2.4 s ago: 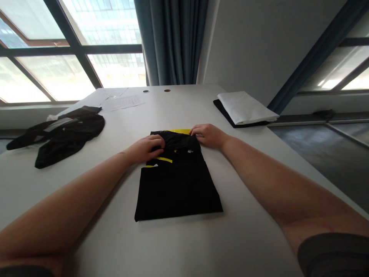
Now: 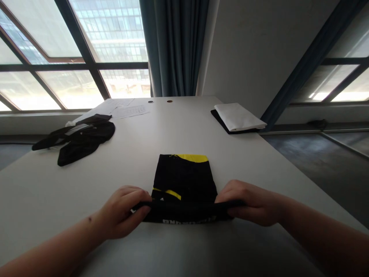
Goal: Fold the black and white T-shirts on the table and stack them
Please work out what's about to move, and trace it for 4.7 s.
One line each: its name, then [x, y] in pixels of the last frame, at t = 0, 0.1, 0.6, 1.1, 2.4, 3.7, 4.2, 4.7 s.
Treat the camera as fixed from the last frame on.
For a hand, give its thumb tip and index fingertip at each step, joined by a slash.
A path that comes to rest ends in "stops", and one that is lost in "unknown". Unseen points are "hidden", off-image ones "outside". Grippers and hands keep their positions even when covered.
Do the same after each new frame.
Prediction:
black T-shirt with yellow and white graphic: [184, 191] [189, 204] [192, 199] [191, 199] [190, 200] [224, 103] [237, 116] hidden
left hand: [145, 204]/[149, 206] [145, 202]/[146, 208] [165, 169]/[163, 170] [176, 179]/[179, 173] [193, 172]/[193, 162] [189, 170]/[187, 170] [192, 151]/[187, 155] [133, 140]/[131, 138]
right hand: [226, 215]/[224, 224] [233, 213]/[239, 223] [214, 178]/[222, 180] [200, 193]/[191, 176] [202, 172]/[202, 171] [236, 92]/[231, 89] [244, 121]/[246, 117] unknown

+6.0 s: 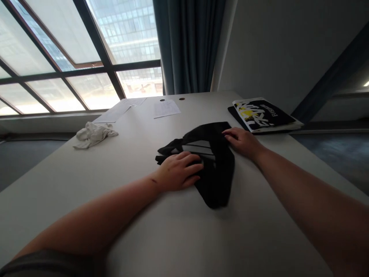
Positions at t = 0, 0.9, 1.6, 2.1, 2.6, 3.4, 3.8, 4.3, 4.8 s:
black Nike T-shirt: [203, 158] [200, 156] [201, 157] [201, 157] [201, 157] [201, 157] [201, 155] [203, 165] [184, 139]
printed sheet of paper: [166, 109] [166, 109] [158, 110] [136, 116] [131, 116] stops
left hand: [198, 176]/[200, 168] [164, 132]/[163, 131] [151, 121]/[147, 120] [142, 121]/[139, 120] [141, 123]/[135, 122] [144, 126]/[141, 125] [147, 132]/[146, 129] [156, 163]/[158, 155] [138, 154]/[136, 143]
right hand: [226, 137]/[221, 136] [216, 146]/[212, 143] [217, 146]/[212, 143] [217, 147]/[212, 143] [217, 147]/[212, 143] [216, 146]/[211, 143] [215, 146]/[212, 144] [207, 152]/[213, 155] [227, 132]/[232, 121]

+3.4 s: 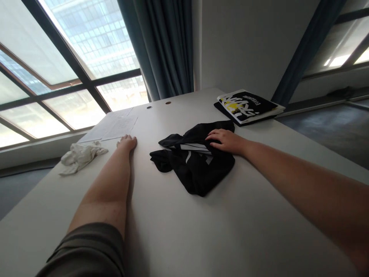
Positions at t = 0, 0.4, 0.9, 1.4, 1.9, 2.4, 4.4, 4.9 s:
black Nike T-shirt: [197, 156] [197, 156] [201, 166] [177, 143] [173, 147] [184, 150] [199, 170] [188, 206]
left hand: [135, 137]/[131, 136] [139, 142]/[137, 140] [152, 174]/[154, 165] [132, 168]/[129, 157] [138, 166]/[140, 165] [122, 171]/[126, 166] [172, 191]/[178, 177] [137, 174]/[134, 166]
right hand: [210, 144]/[205, 141] [209, 144]/[205, 142] [202, 152]/[209, 154] [217, 128]/[220, 116] [200, 153]/[198, 152] [208, 130]/[210, 136] [215, 158]/[212, 155] [208, 208]/[214, 202]

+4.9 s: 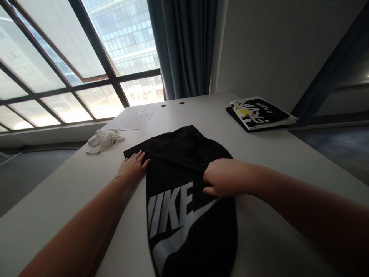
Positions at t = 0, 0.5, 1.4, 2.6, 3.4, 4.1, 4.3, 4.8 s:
black Nike T-shirt: [187, 192] [172, 195] [185, 199] [185, 205] [184, 201] [181, 189] [181, 189] [177, 182]
left hand: [148, 160]/[146, 154] [150, 158]/[152, 150] [155, 160]/[153, 164] [148, 153]/[146, 152] [159, 158]/[161, 150] [153, 144]/[153, 141] [152, 150]/[149, 144] [148, 144]/[150, 142]
right hand: [204, 193]/[210, 191] [200, 161]/[196, 157] [232, 139]/[233, 132] [213, 145]/[213, 141] [206, 150]/[204, 142] [208, 140]/[207, 133] [210, 143]/[209, 136] [212, 137]/[211, 134]

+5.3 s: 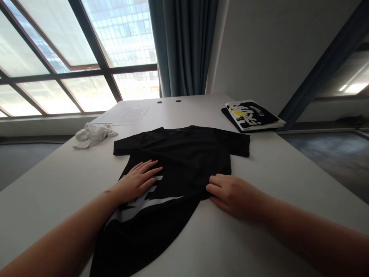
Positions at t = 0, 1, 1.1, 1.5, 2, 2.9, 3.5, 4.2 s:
black Nike T-shirt: [172, 182] [176, 194] [176, 192] [174, 175] [171, 177] [183, 195] [183, 192] [180, 194]
left hand: [154, 179]/[162, 169] [150, 173]/[154, 161] [150, 171]/[154, 159] [154, 155]/[157, 147] [161, 190]/[169, 178] [156, 220]/[172, 189] [157, 185]/[159, 169] [150, 178]/[152, 164]
right hand: [213, 198]/[213, 200] [216, 180]/[207, 171] [213, 175]/[205, 163] [212, 154]/[206, 147] [226, 200]/[217, 176] [247, 197]/[259, 201] [222, 226]/[205, 195] [211, 161]/[207, 151]

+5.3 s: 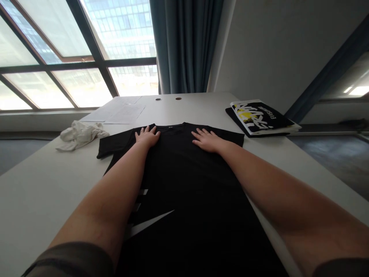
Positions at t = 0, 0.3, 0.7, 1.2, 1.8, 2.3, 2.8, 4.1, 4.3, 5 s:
black Nike T-shirt: [184, 196] [185, 198] [183, 198] [182, 198] [183, 198] [182, 197] [182, 197] [168, 196] [167, 197] [169, 198]
left hand: [160, 132]/[155, 127] [160, 132]/[154, 127] [159, 132]/[154, 127] [159, 132]/[154, 127] [159, 131]/[154, 127] [159, 132]/[154, 127] [160, 132]/[156, 127] [114, 153]/[112, 144] unknown
right hand: [192, 140]/[192, 132] [216, 140]/[216, 134] [223, 137]/[226, 133] [234, 138]/[237, 136] [219, 127]/[215, 119] [190, 156]/[187, 144] stops

